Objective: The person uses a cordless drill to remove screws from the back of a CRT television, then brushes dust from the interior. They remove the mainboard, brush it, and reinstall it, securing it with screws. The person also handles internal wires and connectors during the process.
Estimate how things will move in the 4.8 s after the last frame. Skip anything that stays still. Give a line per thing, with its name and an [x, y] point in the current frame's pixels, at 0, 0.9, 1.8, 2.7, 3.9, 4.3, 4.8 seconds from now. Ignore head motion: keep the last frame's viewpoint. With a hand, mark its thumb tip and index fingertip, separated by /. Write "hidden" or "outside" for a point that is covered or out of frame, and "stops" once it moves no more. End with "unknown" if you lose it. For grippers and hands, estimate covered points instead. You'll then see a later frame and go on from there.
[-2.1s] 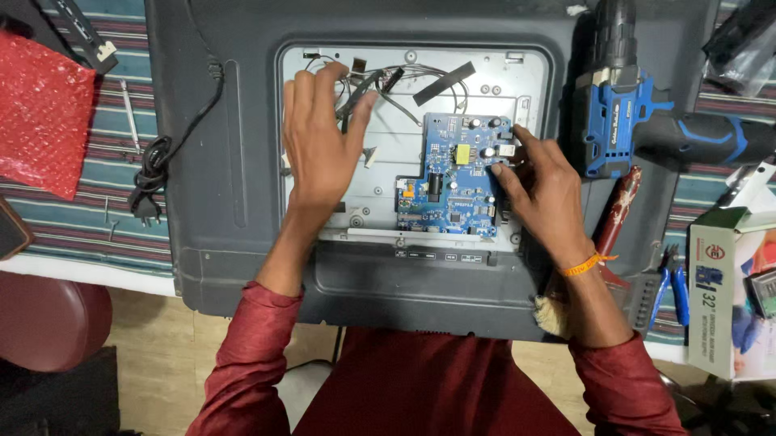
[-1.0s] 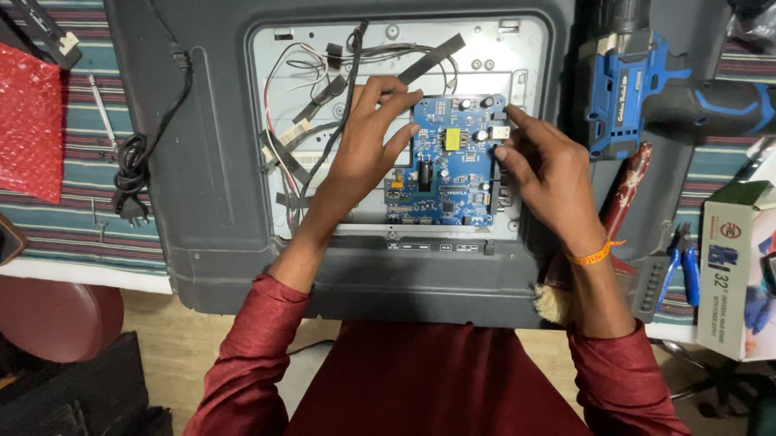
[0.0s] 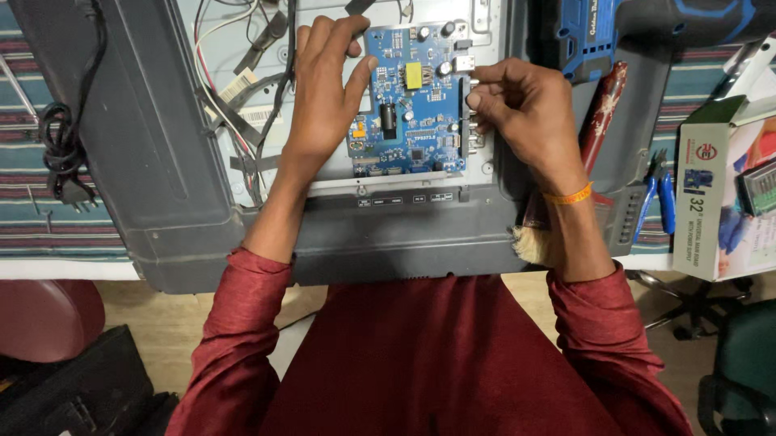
red and black wires with white connector: [405, 10] [405, 10] [405, 10] [405, 10] [405, 2] outside [431, 2]
left hand: [369, 61]/[366, 22] [351, 99]/[348, 84] [366, 85]/[347, 94] [370, 58]/[358, 66] [369, 60]/[362, 63] [367, 64]/[359, 69] [372, 64]/[355, 76]
right hand: [471, 95]/[471, 78] [475, 95]/[481, 78] [469, 101]/[479, 81] outside [421, 15]/outside outside outside

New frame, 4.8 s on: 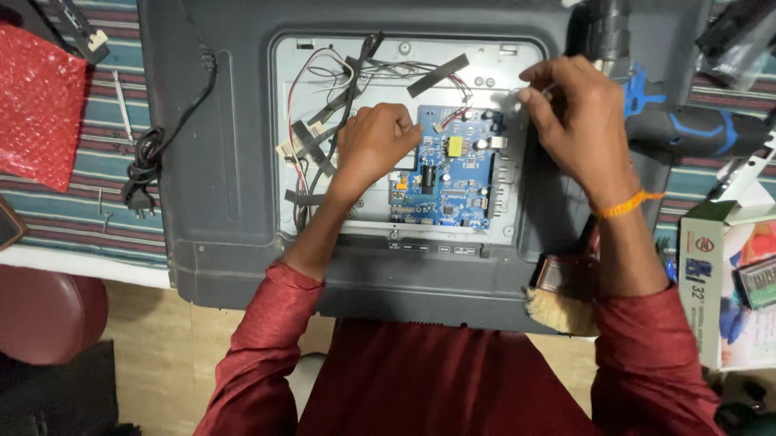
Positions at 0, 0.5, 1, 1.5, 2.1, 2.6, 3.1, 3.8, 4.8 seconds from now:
blue circuit board: [452, 168] [464, 166] [470, 157] stops
white perforated bracket: [749, 170] [749, 170] outside outside outside stops
left hand: [421, 131]/[403, 138] [439, 121]/[413, 125] [431, 168]/[422, 160] [425, 176]/[420, 168] [453, 183]/[448, 176] [455, 192]/[454, 185] [440, 185]/[458, 188] [361, 250]/[381, 238] [185, 262]/[200, 245]
right hand: [523, 92]/[534, 83] [557, 233]/[567, 223] outside outside outside outside outside [391, 301]/[388, 280] [232, 317]/[233, 302]

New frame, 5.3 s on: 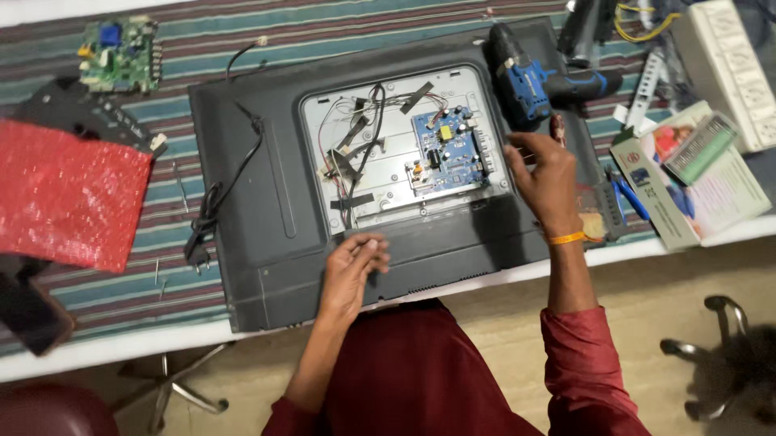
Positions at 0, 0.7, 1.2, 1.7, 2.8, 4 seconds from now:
blue and black cordless drill: [526, 87] [526, 87] [522, 68] [502, 201] [491, 227] [531, 231]
short drill bit with orange collar: [491, 15] [494, 6] outside [418, 109] [407, 125] hidden
left hand: [372, 244]/[379, 238] [422, 229]/[425, 206] [391, 216]/[392, 206] [452, 111]/[457, 118] [445, 141]/[442, 143] [305, 118]/[312, 126]
right hand: [507, 148]/[512, 138] [596, 74]/[597, 55] [557, 85]/[556, 40] [484, 236]/[497, 209] [459, 244]/[497, 204] [494, 242]/[531, 196]

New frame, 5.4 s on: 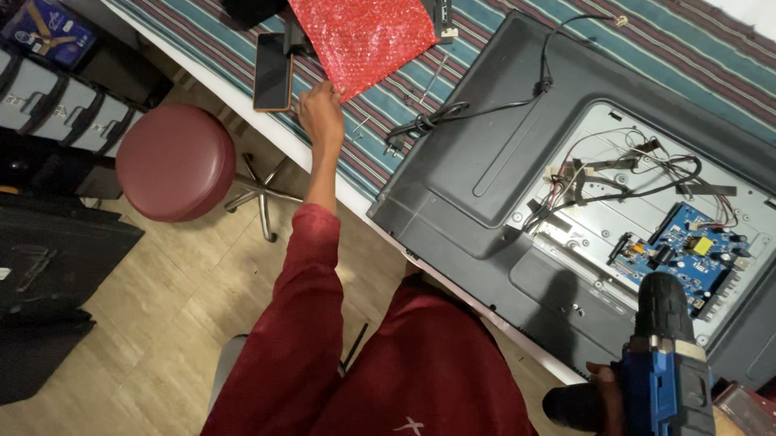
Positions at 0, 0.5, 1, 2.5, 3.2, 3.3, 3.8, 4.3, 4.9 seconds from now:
blue and black cordless drill: [667, 381] [634, 360] [635, 366] [606, 359] [609, 373] [613, 370] [609, 362] [617, 363] [588, 350]
long silver screwdriver bit: [433, 78] [433, 78] [433, 78] [574, 185] [408, 18] [402, 13] [398, 20] [394, 44] [390, 47]
left hand: [338, 92]/[336, 84] [352, 118]/[342, 116] [405, 87]/[394, 80] [573, 171]/[581, 159] [411, 7]/[413, 7] [406, 9]/[408, 10] [404, 16]/[404, 16] [389, 19]/[381, 13] [381, 33]/[402, 54]
right hand: [568, 345]/[629, 332] [545, 333]/[600, 316] [544, 334]/[596, 319] [551, 339]/[578, 323] [553, 348]/[575, 332] [553, 347]/[571, 334] [551, 343]/[564, 333] [555, 341]/[568, 330] [534, 331]/[578, 310]

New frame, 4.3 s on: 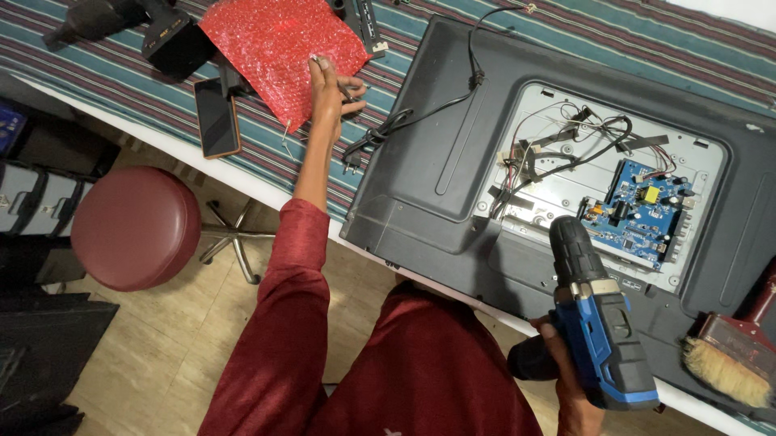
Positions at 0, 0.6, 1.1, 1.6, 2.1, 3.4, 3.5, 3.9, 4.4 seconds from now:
blue and black cordless drill: [604, 335] [575, 330] [563, 311] [574, 333] [583, 328] [568, 341] [560, 340] [592, 341] [587, 364]
long silver screwdriver bit: [335, 80] [331, 83] [465, 140] [540, 168] [576, 173] [600, 178] [600, 180] [609, 167] [627, 210]
left hand: [325, 59]/[317, 54] [320, 72]/[345, 88] [450, 111]/[474, 123] [539, 138]/[553, 162] [566, 168]/[589, 199] [618, 223]/[617, 231] [623, 232]/[621, 234] [613, 234]/[618, 214] [540, 309]/[569, 299]
right hand: [544, 328]/[554, 315] [522, 323]/[557, 294] [511, 309]/[543, 281] [522, 316]/[584, 290] [526, 313]/[584, 307] [532, 311]/[615, 304] [539, 311]/[609, 300] [540, 311]/[619, 294] [545, 368]/[587, 312]

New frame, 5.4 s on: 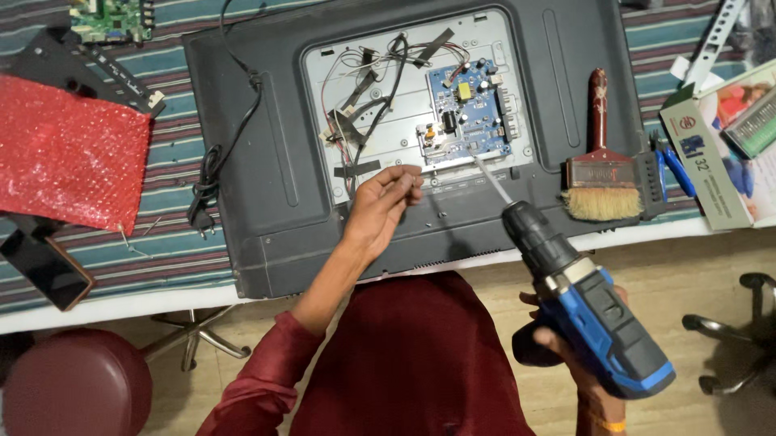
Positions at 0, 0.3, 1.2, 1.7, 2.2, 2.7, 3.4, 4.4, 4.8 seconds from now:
blue and black cordless drill: [597, 322] [581, 306] [585, 289] [588, 249] [576, 223] [563, 133] [607, 191] [624, 263] [625, 235]
long silver screwdriver bit: [492, 180] [444, 189] [460, 183] [473, 180] [459, 172] [457, 162] [465, 167] [468, 172] [498, 137]
small metal screw: [427, 172] [421, 170] [438, 163] [458, 169] [445, 164] hidden hidden hidden hidden
small metal screw: hidden hidden hidden hidden hidden hidden hidden [442, 160] [477, 125]
left hand: [408, 182]/[418, 176] [403, 171]/[416, 171] [429, 160]/[443, 161] [470, 190]/[482, 195] [463, 190]/[474, 193] [425, 224]/[421, 216] [422, 240]/[427, 231] [431, 155]/[444, 156] [467, 119]/[485, 121]
right hand: [535, 333]/[578, 283] [527, 333]/[557, 286] [535, 314]/[582, 270] [558, 283]/[594, 250] [551, 257]/[588, 224] [548, 186]/[542, 122] [593, 243]/[600, 162] [586, 306]/[623, 231] [579, 260]/[624, 194]

